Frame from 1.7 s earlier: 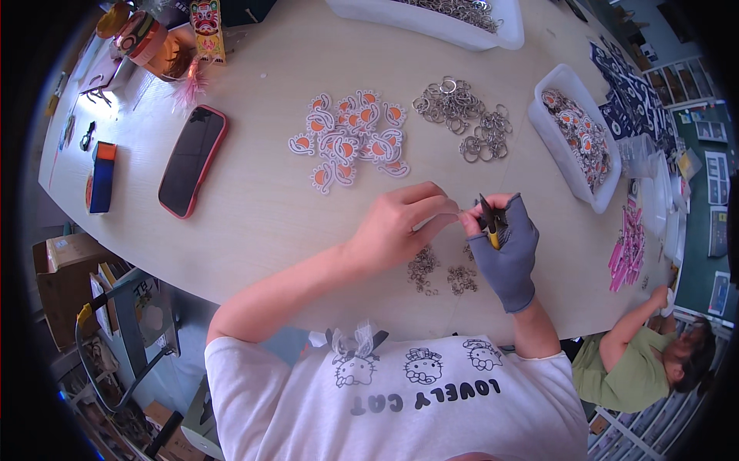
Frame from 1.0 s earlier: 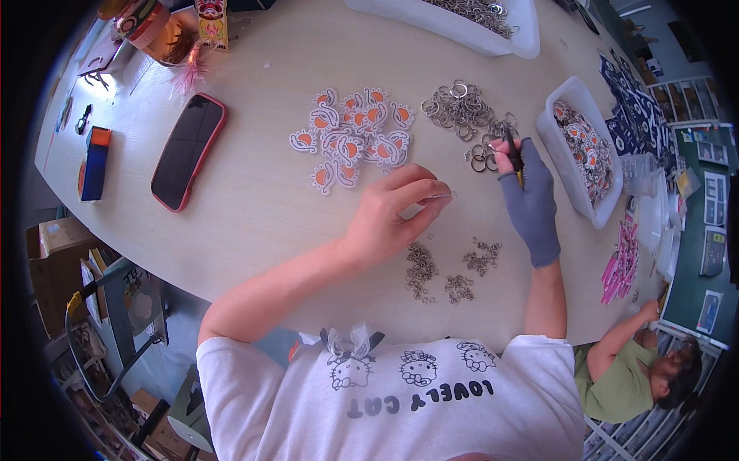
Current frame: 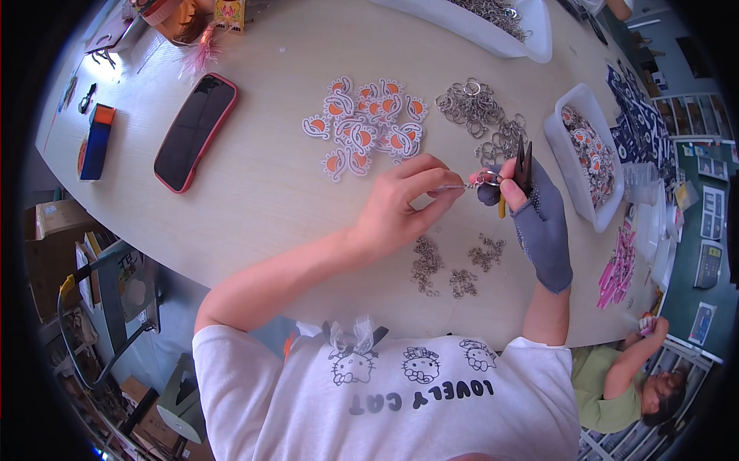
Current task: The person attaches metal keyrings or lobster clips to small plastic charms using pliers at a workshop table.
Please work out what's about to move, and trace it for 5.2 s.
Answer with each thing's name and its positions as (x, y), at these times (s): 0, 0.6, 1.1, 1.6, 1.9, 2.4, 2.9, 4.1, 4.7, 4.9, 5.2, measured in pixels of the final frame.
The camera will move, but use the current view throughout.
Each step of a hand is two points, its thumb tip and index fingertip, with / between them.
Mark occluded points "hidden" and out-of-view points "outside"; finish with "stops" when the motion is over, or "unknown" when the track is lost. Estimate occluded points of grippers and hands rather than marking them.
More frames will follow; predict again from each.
yellow-handled pliers: (521, 175) (494, 214) (459, 216) (465, 214) (618, 189) (484, 236) (481, 237) (521, 194) (495, 169) (506, 164) (523, 183)
white and orange charm: (445, 188) (430, 186) (524, 174) (582, 168) (605, 167) hidden hidden hidden hidden hidden hidden
white and orange charm: hidden hidden hidden hidden hidden (390, 120) (432, 153) (452, 207) (441, 205) stops
metal keyring with chain: (486, 179) (449, 191) hidden hidden hidden hidden hidden hidden hidden hidden hidden
metal keyring with chain: hidden hidden hidden hidden hidden hidden hidden hidden hidden (488, 150) (488, 183)
left hand: (452, 194)/(458, 185) (438, 194)/(449, 181) (432, 208)/(441, 198) (453, 216)/(466, 187) (402, 157)/(422, 117) (397, 133)/(400, 124) (445, 159)/(451, 150) (458, 216)/(472, 206) (455, 209)/(461, 202) (454, 205)/(461, 198) (451, 202)/(457, 194)
right hand: (505, 180)/(496, 171) (486, 216)/(495, 193) (457, 230)/(472, 210) (474, 225)/(489, 213) (606, 186)/(612, 181) (476, 235)/(486, 232) (460, 241)/(470, 233) (485, 208)/(496, 191) (489, 176)/(500, 161) (491, 170)/(500, 160) (504, 185)/(494, 183)

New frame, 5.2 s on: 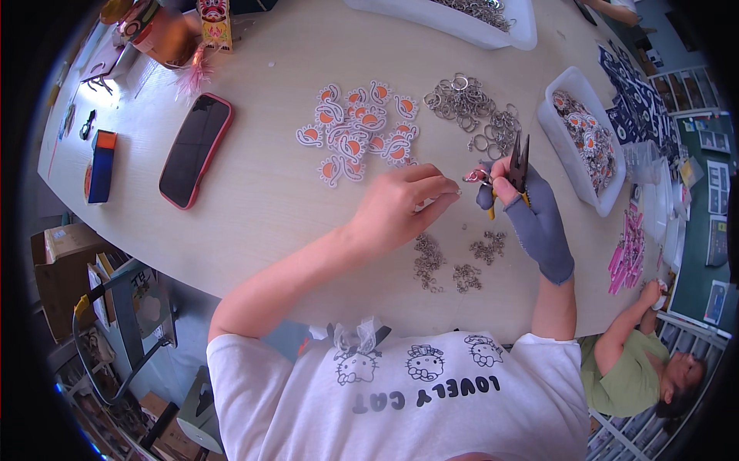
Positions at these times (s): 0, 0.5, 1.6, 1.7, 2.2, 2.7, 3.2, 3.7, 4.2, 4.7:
yellow-handled pliers: (517, 173) (519, 180) (457, 205) (457, 207) (590, 188) (526, 206) (476, 226) (515, 205) (505, 205) (495, 156)
white and orange charm: (436, 198) (437, 195) hidden hidden (570, 166) hidden hidden hidden hidden hidden
white and orange charm: hidden hidden hidden hidden hidden hidden (421, 166) (443, 187) (452, 204) (432, 188)
left hand: (448, 198)/(453, 189) (450, 197)/(453, 188) (433, 199)/(439, 187) (434, 200)/(440, 187) (408, 165)/(416, 113) (390, 164)/(401, 138) (429, 165)/(426, 162) (453, 195)/(455, 178) (464, 214)/(465, 200) (449, 194)/(454, 184)
right hand: (498, 176)/(489, 176) (499, 186)/(490, 185) (463, 221)/(474, 200) (463, 216)/(475, 203) (580, 181)/(589, 177) (519, 205)/(530, 198) (473, 233)/(484, 218) (491, 206)/(487, 206) (475, 204)/(479, 192) (486, 163)/(496, 148)

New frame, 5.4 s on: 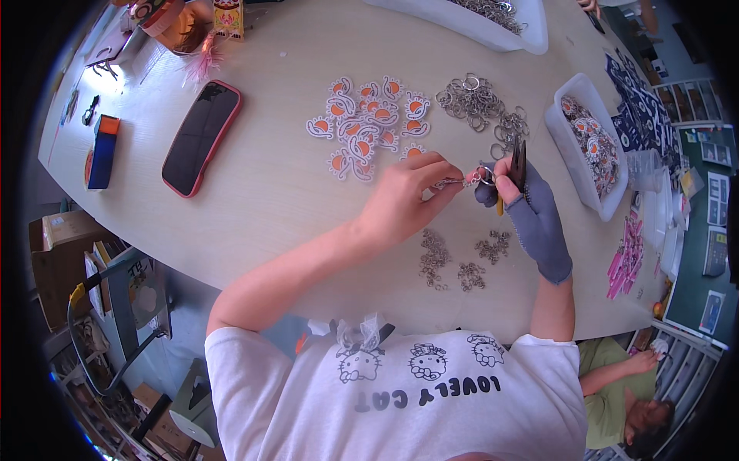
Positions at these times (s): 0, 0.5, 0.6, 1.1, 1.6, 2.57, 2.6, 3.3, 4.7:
yellow-handled pliers: (516, 173) (523, 168) (524, 169) (508, 199) (469, 201) (596, 182) (585, 186) (495, 219) (520, 159)
metal keyring with chain: (483, 176) (487, 171) (487, 172) (465, 181) hidden hidden hidden hidden hidden
left hand: (456, 188)/(460, 177) (457, 188)/(461, 177) (457, 187)/(460, 176) (455, 182)/(463, 172) (446, 194)/(452, 184) (412, 164)/(424, 134) (408, 167)/(424, 140) (369, 171)/(408, 141) (456, 150)/(456, 143)
right hand: (501, 175)/(491, 176) (507, 170)/(496, 173) (509, 170)/(497, 173) (500, 202)/(506, 181) (474, 217)/(482, 190) (596, 177)/(603, 177) (580, 179)/(587, 180) (490, 228)/(492, 210) (494, 167)/(491, 158)

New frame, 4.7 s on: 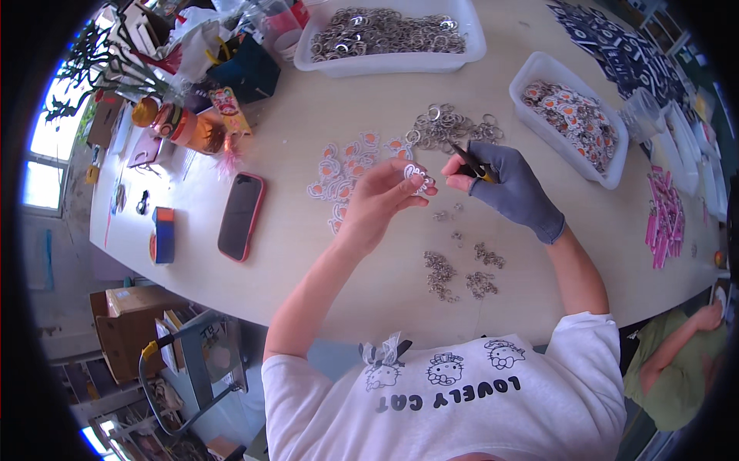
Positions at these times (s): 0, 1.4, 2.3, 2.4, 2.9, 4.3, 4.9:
yellow-handled pliers: (475, 166) (483, 215) (483, 182) (480, 187) (486, 191) (486, 197) (462, 207)
white and orange charm: (418, 179) (431, 220) (428, 217) (429, 217) (421, 220) (417, 213) (418, 209)
metal keyring with chain: hidden hidden (457, 191) (454, 195) (457, 200) (436, 209) (433, 214)
left hand: (419, 179)/(419, 174) (443, 225)/(445, 214) (434, 219)/(440, 209) (435, 219)/(439, 209) (434, 217)/(438, 206) (428, 212)/(431, 200) (424, 212)/(428, 197)
right hand: (451, 183)/(451, 175) (454, 218)/(467, 210) (468, 186)/(466, 190) (465, 192)/(462, 194) (465, 201)/(466, 202) (475, 200)/(483, 191) (464, 219)/(473, 206)

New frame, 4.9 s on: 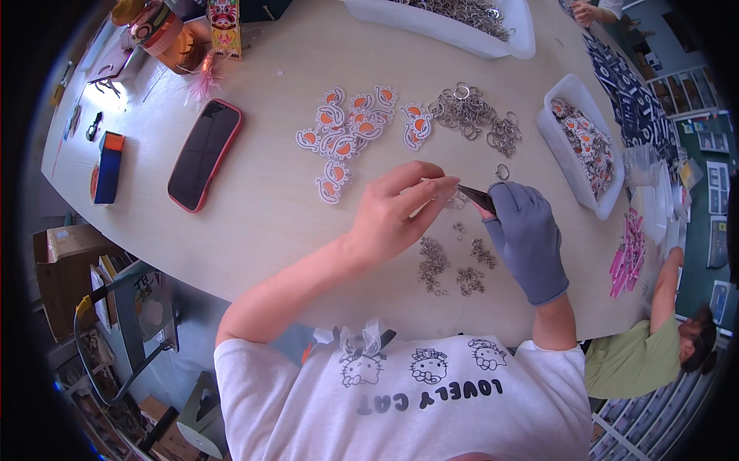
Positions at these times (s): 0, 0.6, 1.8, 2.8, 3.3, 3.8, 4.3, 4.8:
yellow-handled pliers: (480, 199) (550, 200) (463, 216) (476, 204) (507, 193) (505, 189) (503, 198) (523, 181)
white and orange charm: hidden hidden hidden (412, 148) (438, 175) (455, 199) (437, 204) (438, 202)
left hand: (442, 195)/(457, 182) (439, 189)/(445, 177) (438, 209)/(452, 189) (419, 151)/(420, 140) (443, 174)/(438, 165) (462, 199)/(456, 191) (452, 211)/(455, 204) (449, 206)/(457, 197)
right hand: (478, 213)/(493, 202) (523, 206)/(532, 187) (470, 232)/(484, 210) (474, 214)/(485, 201) (477, 203)/(481, 199) (476, 205)/(484, 197) (487, 201)/(497, 197) (507, 186)/(513, 180)

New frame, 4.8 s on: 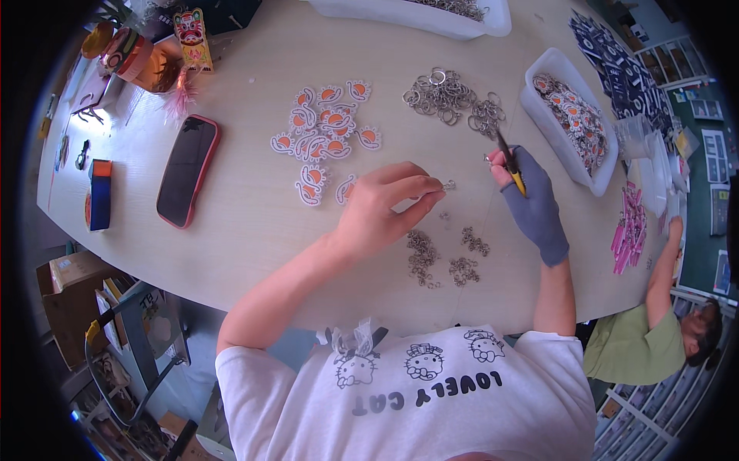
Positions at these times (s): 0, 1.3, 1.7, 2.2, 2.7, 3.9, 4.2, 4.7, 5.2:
yellow-handled pliers: (510, 163) (453, 212) (431, 218) (436, 222) (530, 191) (474, 238) (453, 252) (498, 198) (473, 193)
white and orange charm: (420, 194) hidden hidden hidden (491, 165) hidden hidden hidden hidden
white and orange charm: (368, 138) (368, 138) (368, 138) (368, 138) hidden (385, 141) (390, 143) (401, 152) (403, 158)
metal keyring with chain: (490, 159) (418, 198) (434, 192) (450, 186) (464, 181) hidden hidden hidden hidden
left hand: (432, 196)/(440, 186) (411, 203)/(416, 189) (407, 207)/(404, 199) (417, 215)/(415, 199) (414, 184)/(418, 136) (397, 140)/(396, 120) (401, 143)/(399, 128) (409, 149)/(412, 146) (411, 154)/(413, 153)
right hand: (494, 170)/(500, 163) (448, 224)/(457, 196) (436, 235)/(450, 213) (454, 231)/(461, 209) (528, 199)/(541, 186) (467, 246)/(474, 230) (463, 255)/(466, 240) (488, 203)/(500, 193) (473, 200)/(483, 189)

